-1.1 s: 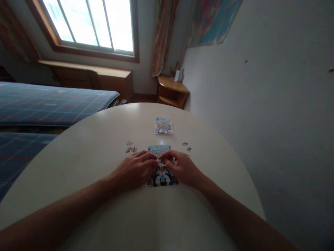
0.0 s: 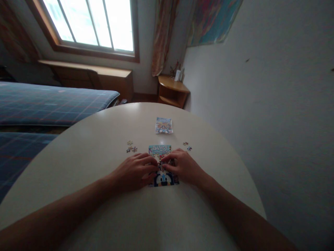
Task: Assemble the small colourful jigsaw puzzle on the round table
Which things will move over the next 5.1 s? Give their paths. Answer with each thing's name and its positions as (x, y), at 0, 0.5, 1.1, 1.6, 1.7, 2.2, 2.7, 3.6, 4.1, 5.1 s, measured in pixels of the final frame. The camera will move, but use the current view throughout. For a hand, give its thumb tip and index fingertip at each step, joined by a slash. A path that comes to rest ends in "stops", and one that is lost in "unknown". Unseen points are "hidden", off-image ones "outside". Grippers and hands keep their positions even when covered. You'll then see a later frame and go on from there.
dark patterned jigsaw piece: (186, 144) (186, 144) (186, 144) (185, 144) (185, 144) (184, 144) (185, 143) (159, 156) stops
left hand: (155, 173)/(158, 172) (155, 174)/(162, 169) (155, 174)/(163, 169) (155, 176)/(165, 168) (155, 175)/(166, 167) (154, 171)/(163, 164) (134, 147)/(136, 143) (153, 162)/(158, 159) (152, 161)/(158, 159) (154, 159)/(155, 160)
right hand: (163, 166)/(160, 162) (167, 165)/(162, 165) (167, 165)/(164, 168) (176, 156)/(170, 155) (186, 147)/(182, 145) (183, 145)/(183, 143) (187, 141)/(186, 142) (162, 159)/(159, 156) stops

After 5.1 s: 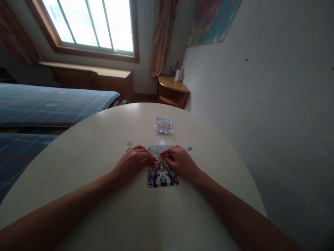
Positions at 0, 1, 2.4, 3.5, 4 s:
yellowish jigsaw piece: (129, 144) (129, 144) (129, 144) (128, 144) (139, 145)
left hand: (154, 159)/(155, 160) (151, 163)/(154, 163) (124, 149)/(125, 140) (127, 144)/(128, 145) (138, 145)/(138, 145)
right hand: (162, 157)/(160, 156) (162, 160)/(160, 161) (177, 152)/(175, 146) (180, 154)/(178, 143) (173, 151)/(171, 144)

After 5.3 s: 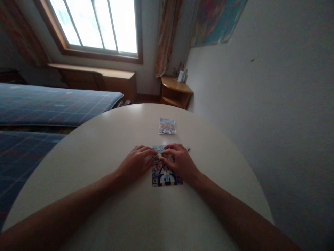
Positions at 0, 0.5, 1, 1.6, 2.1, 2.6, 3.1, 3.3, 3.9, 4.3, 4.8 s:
mottled colourful jigsaw piece: hidden hidden hidden (135, 148) (137, 148) (142, 148) (156, 156) (157, 159) (160, 161) hidden hidden
blue and white jigsaw piece: (189, 149) (189, 149) (189, 149) (188, 150) (188, 151) (187, 150) (168, 157) (169, 157) (172, 158) (174, 158) (172, 161)
left hand: (153, 158)/(158, 156) (156, 166)/(162, 158) (158, 172)/(163, 159) (135, 150)/(135, 150) (134, 149)/(135, 150) (140, 148)/(140, 150) (157, 158)/(156, 158) (159, 159)/(156, 163) (160, 163)/(162, 161) (160, 174)/(167, 170) (159, 175)/(167, 171)
right hand: (162, 159)/(161, 154) (168, 157)/(165, 154) (190, 146)/(185, 145) (189, 151)/(187, 150) (189, 151)/(189, 151) (191, 149)/(188, 149) (168, 160)/(165, 155) (161, 166)/(160, 158) (172, 156)/(164, 152) (175, 159)/(175, 159) (174, 165)/(172, 166)

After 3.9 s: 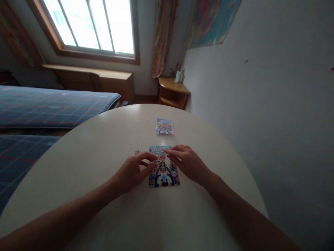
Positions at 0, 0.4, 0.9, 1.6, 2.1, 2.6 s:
left hand: (157, 164)/(158, 162) (157, 174)/(163, 170) stops
right hand: (168, 156)/(161, 152) (172, 159)/(172, 159) (171, 165)/(168, 167) (167, 162)/(166, 161) (169, 161)/(166, 162) (180, 154)/(173, 157)

